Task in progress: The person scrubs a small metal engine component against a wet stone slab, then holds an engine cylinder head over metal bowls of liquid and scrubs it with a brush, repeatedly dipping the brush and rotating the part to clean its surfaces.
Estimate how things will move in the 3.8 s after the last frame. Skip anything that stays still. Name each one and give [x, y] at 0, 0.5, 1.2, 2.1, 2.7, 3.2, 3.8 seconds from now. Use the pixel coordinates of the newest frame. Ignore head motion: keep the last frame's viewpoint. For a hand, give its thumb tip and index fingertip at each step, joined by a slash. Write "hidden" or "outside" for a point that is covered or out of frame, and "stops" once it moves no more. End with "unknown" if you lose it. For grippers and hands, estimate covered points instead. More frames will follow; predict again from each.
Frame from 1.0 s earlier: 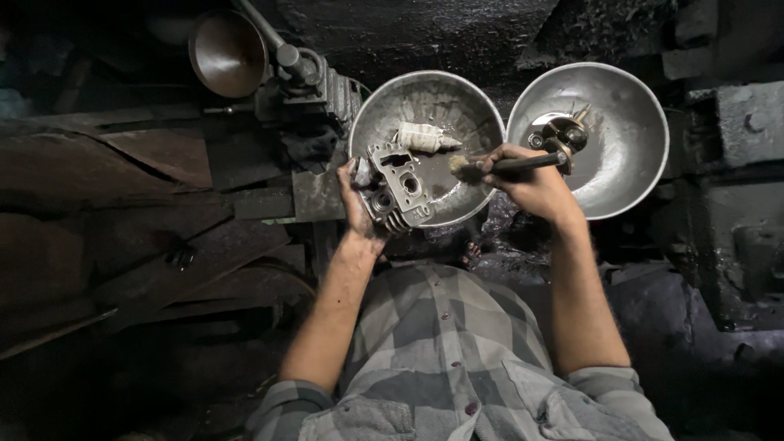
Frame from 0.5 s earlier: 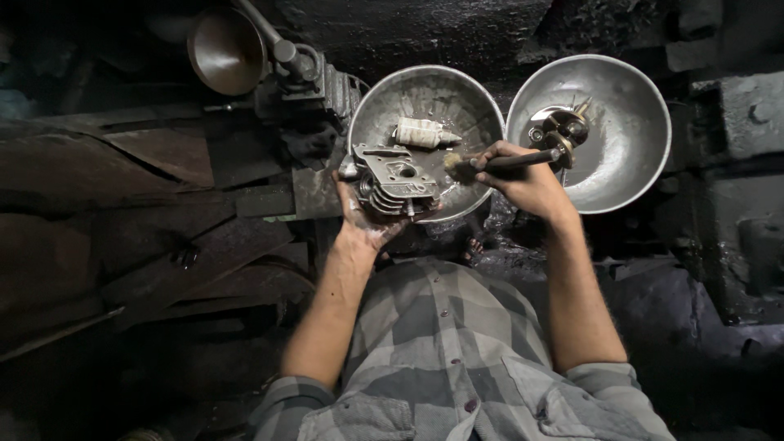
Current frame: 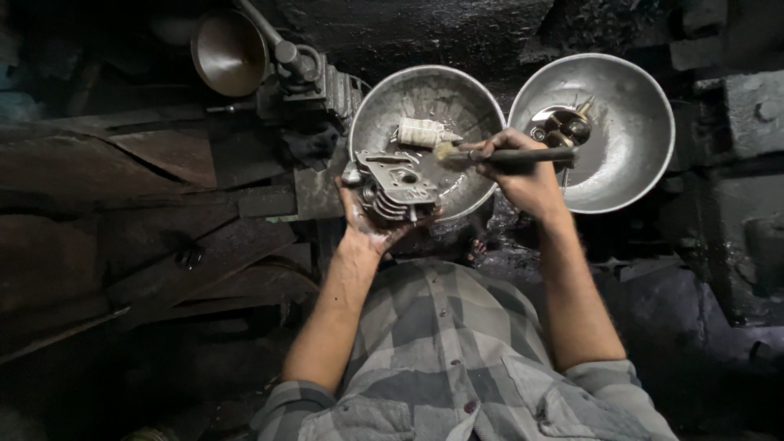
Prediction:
metal engine cylinder head: [394, 187] [409, 189] [401, 197] [388, 177] [392, 164] [398, 162] [386, 154]
dark-handled cleaning brush: [502, 156] [457, 163] [457, 184] [501, 175] [463, 176] [533, 123] [461, 173]
left hand: [351, 159]/[403, 149] [353, 166]/[408, 149] [367, 189]/[414, 174] [348, 159]/[378, 150] [366, 153]/[386, 139] [350, 138]/[400, 109] [330, 158]/[364, 120]
right hand: [476, 167]/[482, 157] [464, 181]/[459, 156] [459, 216]/[445, 181] [479, 177]/[485, 179] [449, 179]/[451, 182] [503, 131]/[510, 123] [459, 179]/[443, 164]

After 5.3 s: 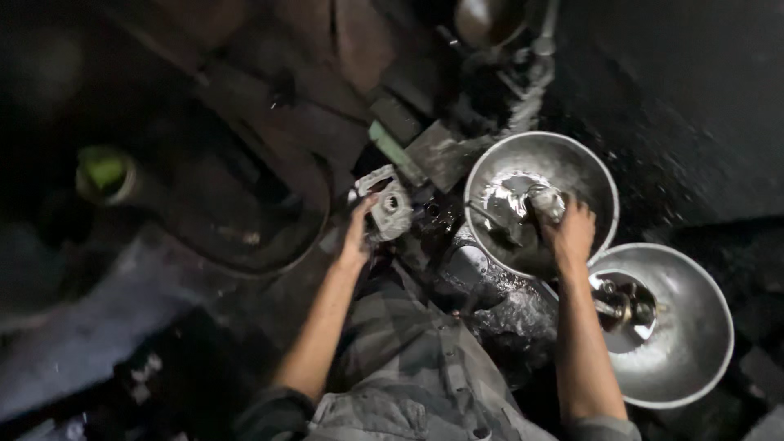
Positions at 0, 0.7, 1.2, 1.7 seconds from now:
metal engine cylinder head: [385, 203] [293, 268] [291, 172] hidden
left hand: [369, 198]/[380, 198] [298, 260]/[303, 256] [299, 164]/[301, 164] [310, 150]/[302, 136]
right hand: [544, 216]/[569, 193] [470, 308]/[469, 264] [498, 366]/[507, 332] [529, 322]/[546, 306]

